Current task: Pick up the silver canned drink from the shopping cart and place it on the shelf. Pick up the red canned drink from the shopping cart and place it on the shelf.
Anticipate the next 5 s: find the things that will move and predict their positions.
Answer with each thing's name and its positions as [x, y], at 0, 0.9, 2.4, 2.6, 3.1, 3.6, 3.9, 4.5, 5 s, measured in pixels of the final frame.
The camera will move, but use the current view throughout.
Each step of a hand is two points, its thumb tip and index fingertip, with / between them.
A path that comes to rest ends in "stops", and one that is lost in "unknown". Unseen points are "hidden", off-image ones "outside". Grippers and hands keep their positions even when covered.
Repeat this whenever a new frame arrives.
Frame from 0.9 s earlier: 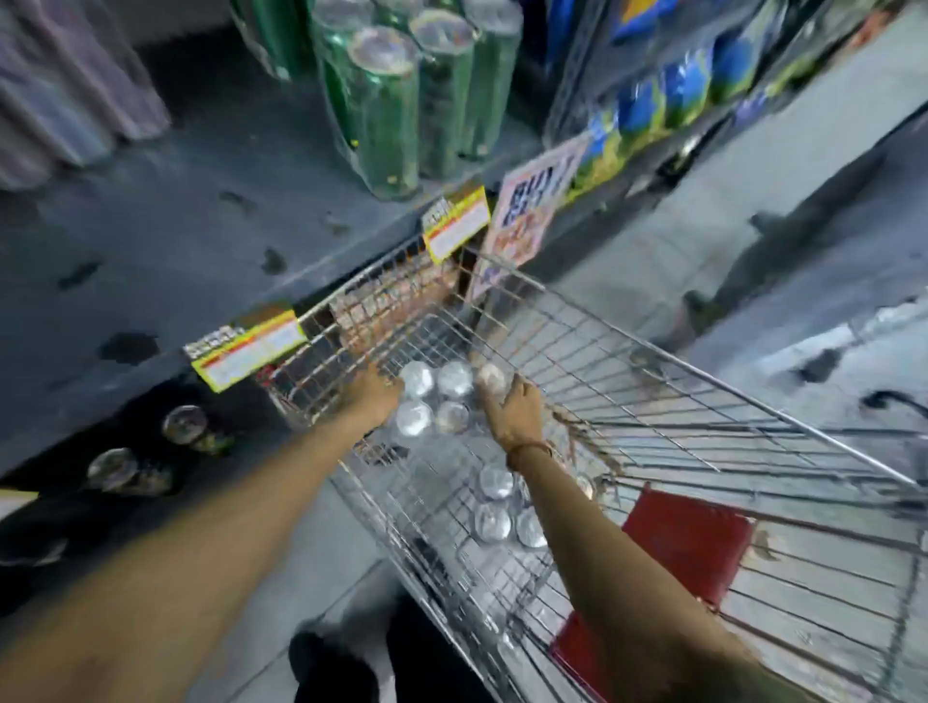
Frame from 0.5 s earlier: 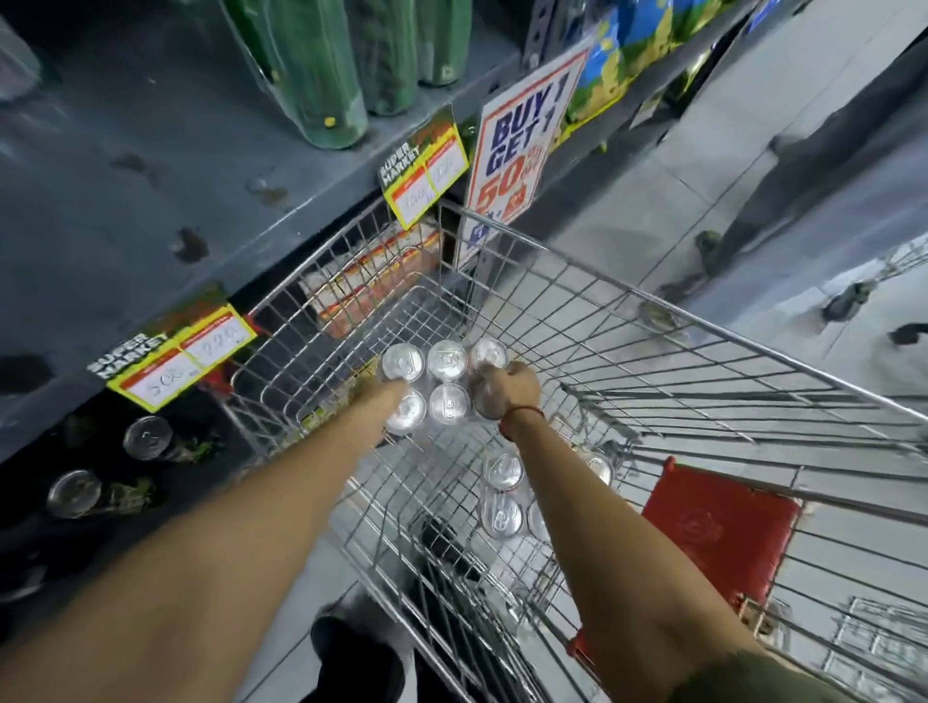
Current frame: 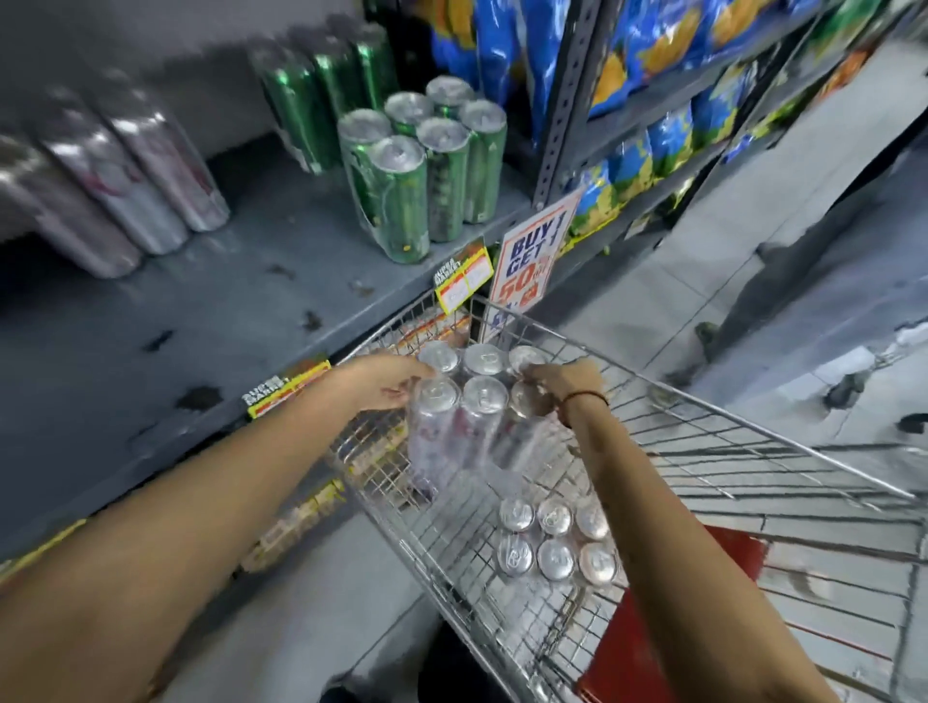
six-pack of silver Diet Coke cans: [473, 409] [185, 260] hidden hidden [167, 260] stops
six-pack of red Coca-Cola cans: [554, 539] [554, 539] [556, 539] [557, 520] [455, 415] outside outside outside outside
left hand: [433, 381]/[429, 382] [109, 243]/[68, 246] [519, 530]/[512, 530] [518, 497]/[515, 504] [392, 368]/[379, 380] outside outside outside outside
right hand: [520, 363]/[543, 376] [235, 195]/[274, 179] [584, 523]/[609, 535] [588, 508]/[613, 530] [504, 367]/[549, 394] outside/[92, 323] outside outside outside

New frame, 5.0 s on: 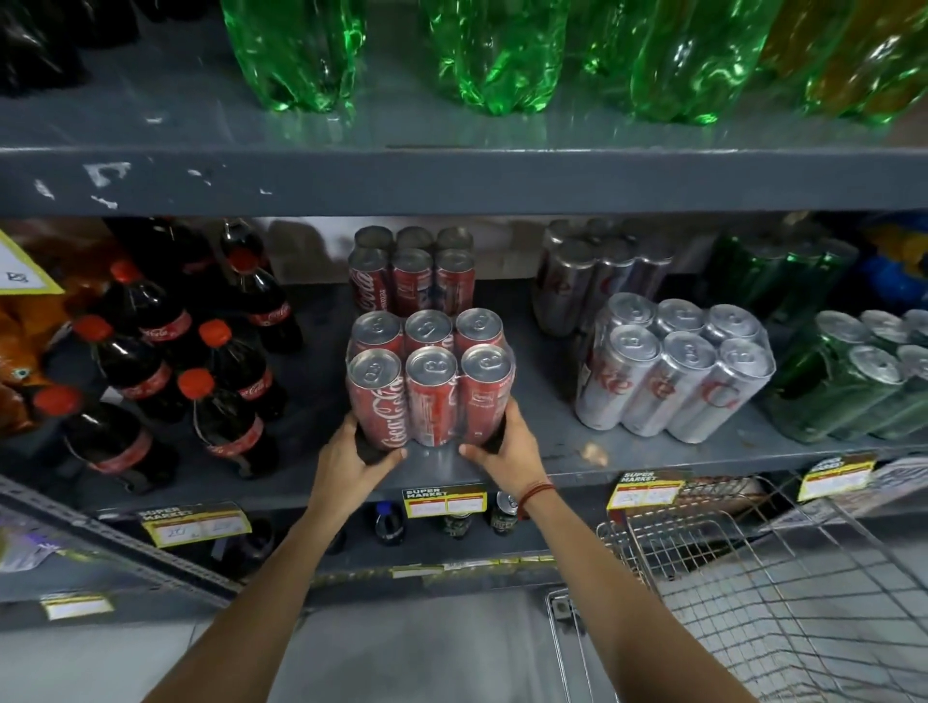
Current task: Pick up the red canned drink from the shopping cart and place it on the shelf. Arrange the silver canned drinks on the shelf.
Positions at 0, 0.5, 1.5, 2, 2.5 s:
six-pack of red Coca-Cola cans: [429, 377] [427, 393] [428, 403] stops
left hand: [406, 451]/[373, 414] [401, 467]/[363, 430] [406, 480]/[360, 442] [636, 450]/[600, 395] [626, 455]/[588, 391]
right hand: [462, 449]/[487, 397] [467, 466]/[490, 415] [471, 470]/[497, 416] [689, 444]/[722, 438] [679, 446]/[714, 409]

